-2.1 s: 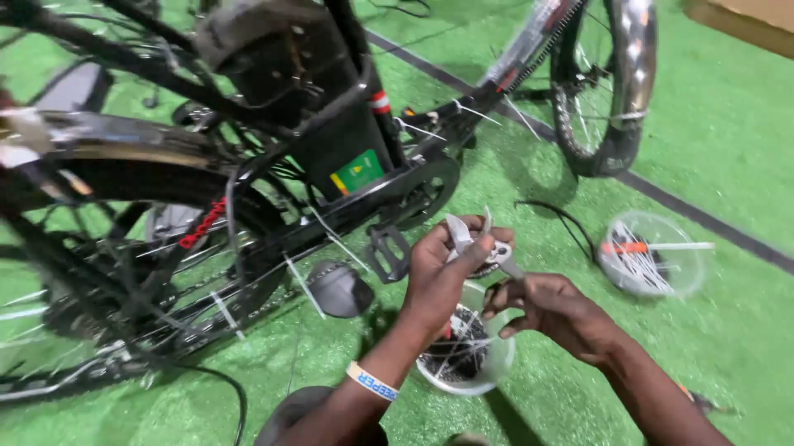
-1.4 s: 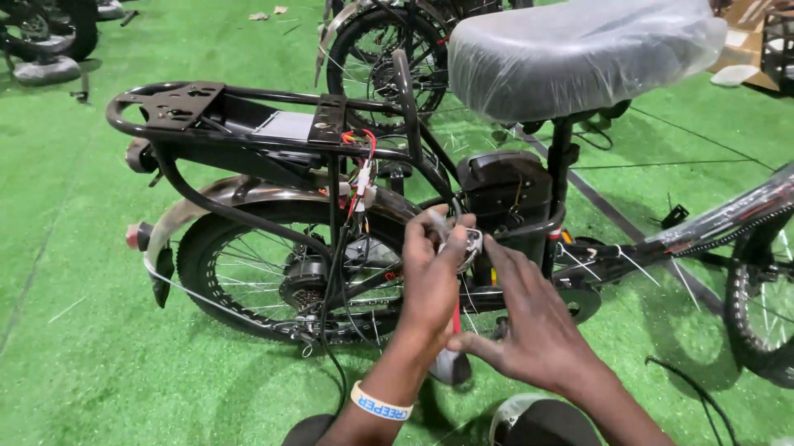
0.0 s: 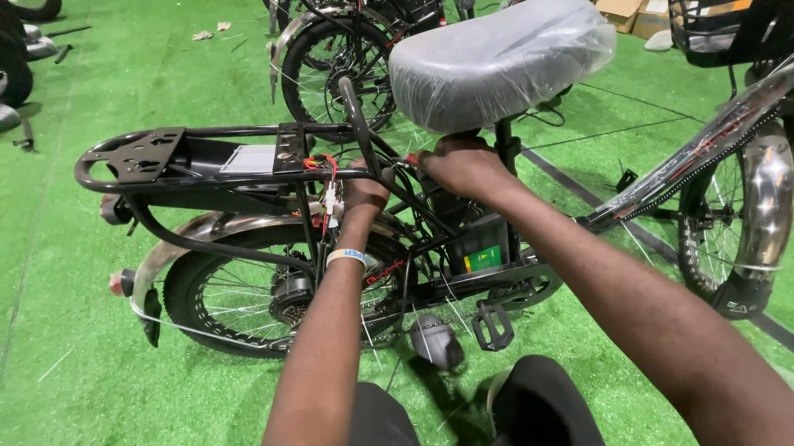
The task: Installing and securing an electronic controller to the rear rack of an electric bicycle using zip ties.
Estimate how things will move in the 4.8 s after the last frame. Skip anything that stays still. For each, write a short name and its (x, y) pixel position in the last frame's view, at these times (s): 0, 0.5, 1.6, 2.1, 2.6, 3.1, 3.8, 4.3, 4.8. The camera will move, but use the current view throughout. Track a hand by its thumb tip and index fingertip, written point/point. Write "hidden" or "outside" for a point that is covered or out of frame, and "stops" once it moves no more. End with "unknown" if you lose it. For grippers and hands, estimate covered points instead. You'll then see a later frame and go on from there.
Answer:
red-handled metal pliers: (409, 162) (409, 159) (403, 165) (403, 167) (421, 181) (547, 290) (552, 325) stops
black wiring harness cable: hidden hidden hidden hidden hidden hidden hidden (389, 254) (402, 233)
left hand: (384, 181)/(382, 181) (386, 178)/(385, 178) (381, 169)/(383, 171) (379, 172)/(385, 172) (383, 171)/(392, 172) (391, 178)/(390, 182) (398, 177)/(396, 166) (390, 175)/(384, 164) (418, 215)/(415, 203)
right hand: (413, 162)/(433, 176) (417, 153)/(432, 168) (411, 162)/(424, 181) (411, 164)/(424, 184) (427, 170)/(432, 192) (590, 282)/(584, 306) (566, 306)/(564, 328) (553, 317)/(544, 325) (564, 325)/(573, 324)

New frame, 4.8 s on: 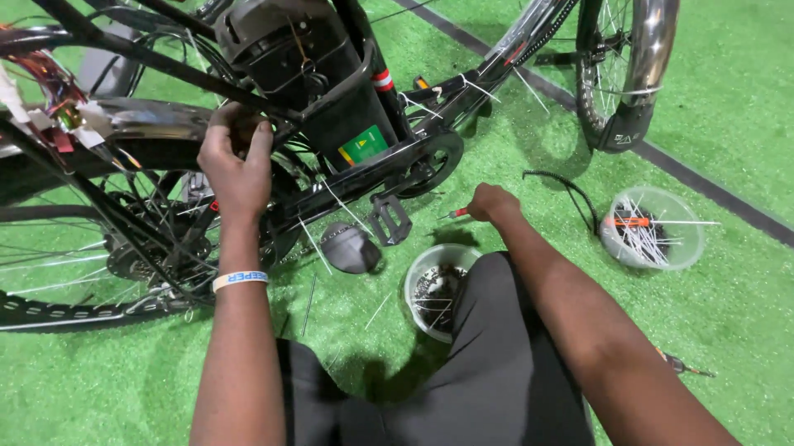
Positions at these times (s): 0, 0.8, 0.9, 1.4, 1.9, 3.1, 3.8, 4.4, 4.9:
red-handled metal pliers: (458, 214) (501, 251) stops
black wiring harness cable: (263, 155) (249, 182) (235, 156) (233, 127) (230, 103) hidden hidden hidden hidden
left hand: (263, 127)/(251, 110) (227, 151)/(244, 127) (200, 149)/(222, 129) (193, 136)/(221, 141) (180, 72)/(196, 77) (185, 54)/(204, 60) (171, 54)/(191, 59) (182, 60)/(204, 62) (209, 61)/(230, 62)
right hand: (474, 209)/(482, 205) (245, 117)/(243, 120) (223, 67)/(214, 72) (212, 77)/(233, 70) (221, 76)/(228, 85) (199, 68)/(203, 40) (196, 49)/(189, 23) (178, 59)/(216, 55) (225, 68)/(229, 60)

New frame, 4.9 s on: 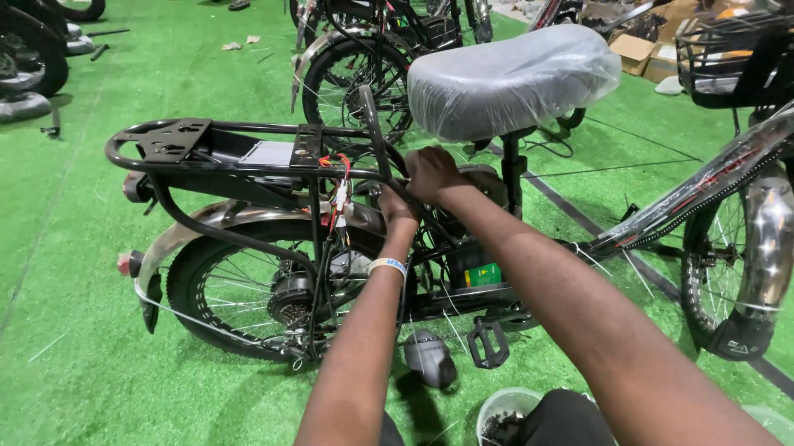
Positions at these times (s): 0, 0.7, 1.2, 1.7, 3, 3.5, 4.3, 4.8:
black wiring harness cable: hidden hidden hidden hidden (409, 263) (387, 295) (357, 285) (412, 313)
white zip tie: hidden (411, 182) (413, 183) (416, 190) (412, 183) (402, 189) (400, 197) (400, 197)
left hand: (398, 175)/(409, 179) (404, 188)/(407, 184) (409, 178)/(402, 186) (378, 196)/(392, 184) (411, 213)/(397, 194) (386, 324)/(372, 319) (337, 311)/(352, 303) (404, 289)/(405, 285)
right hand: (409, 183)/(413, 179) (414, 179)/(417, 186) (439, 191)/(428, 193) (425, 191)/(423, 198) (418, 147)/(425, 178) (407, 153)/(417, 180) (396, 265)/(372, 263) (422, 323)/(429, 305)

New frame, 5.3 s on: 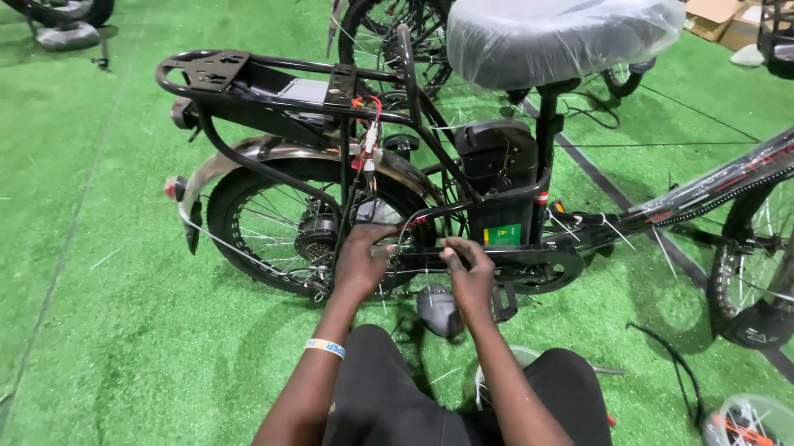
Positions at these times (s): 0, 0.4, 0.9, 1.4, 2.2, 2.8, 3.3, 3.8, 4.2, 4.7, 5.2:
black power cable with white connector: (355, 229) (356, 214) (371, 186) (375, 122) outside (310, 41) (446, 126) (502, 191) (500, 178) (482, 144) (480, 169)
left hand: (386, 250)/(393, 231) (363, 209)/(362, 201) (337, 138)/(338, 125) (233, 43)/(242, 39) outside (400, 56)/(385, 51) (343, 4)/(367, 30) (380, 125)/(368, 90) (445, 202)/(436, 181) (471, 142)/(480, 125) (468, 171)/(466, 162)
right hand: (449, 251)/(448, 238) (366, 228)/(369, 204) (388, 229)/(387, 225) (473, 196)/(465, 193) (450, 98)/(449, 91) (416, 94)/(416, 97) (559, 236)/(562, 241) (620, 261)/(640, 259) (549, 178)/(557, 171) (495, 146)/(515, 146) (494, 172)/(518, 162)

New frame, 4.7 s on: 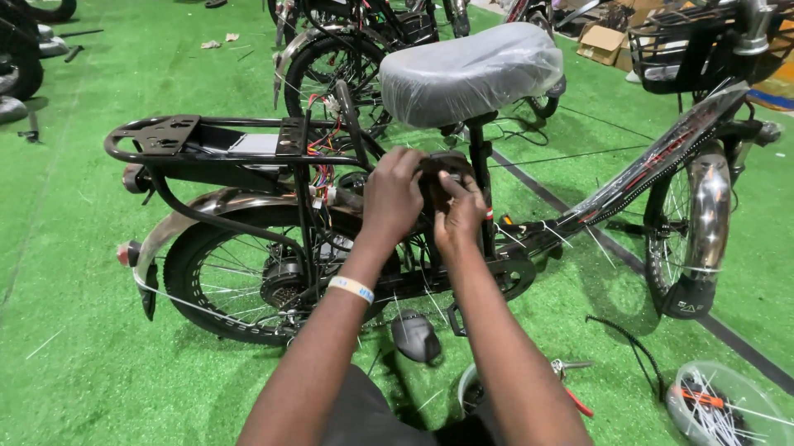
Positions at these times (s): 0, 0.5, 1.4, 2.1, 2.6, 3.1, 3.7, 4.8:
black power cable with white connector: (428, 173) (432, 196) (435, 184) (435, 193) (434, 193) (434, 194) (440, 187) (445, 164)
left hand: (418, 174)/(423, 158) (421, 199)/(418, 190) (421, 172)/(416, 164) (430, 160)/(435, 156) (435, 161)/(438, 159) (437, 162)/(436, 161) (438, 169)/(434, 171) (458, 180)/(441, 155)
right hand: (440, 174)/(459, 172) (444, 197)/(464, 185) (447, 196)/(461, 186) (453, 195)/(462, 187) (448, 195)/(458, 190) (442, 196)/(470, 191) (454, 191)/(465, 187) (447, 122)/(452, 134)

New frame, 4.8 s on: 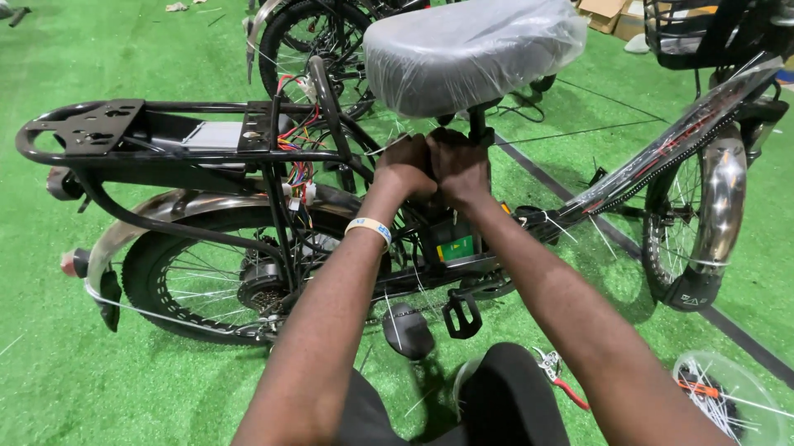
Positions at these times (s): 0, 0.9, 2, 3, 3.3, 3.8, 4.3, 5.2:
silver controller box: (213, 135) hidden hidden (232, 137) (199, 130) (200, 134) (194, 139) (199, 143)
black power cable with white connector: (428, 167) (380, 184) hidden hidden hidden hidden hidden hidden
left hand: (443, 182)/(424, 152) (284, 95)/(229, 44) (271, 127)/(276, 105) (232, 159)/(236, 122) (191, 161)/(195, 113) (199, 136)/(197, 105) (199, 159)/(192, 107) (208, 116)/(210, 106)
right hand: (429, 125)/(436, 138) (398, 151)/(399, 144) (258, 105)/(269, 93) (297, 113)/(305, 130) (297, 115)/(306, 132) (288, 127)/(296, 136) (303, 138)/(312, 138) (301, 139)/(290, 141)

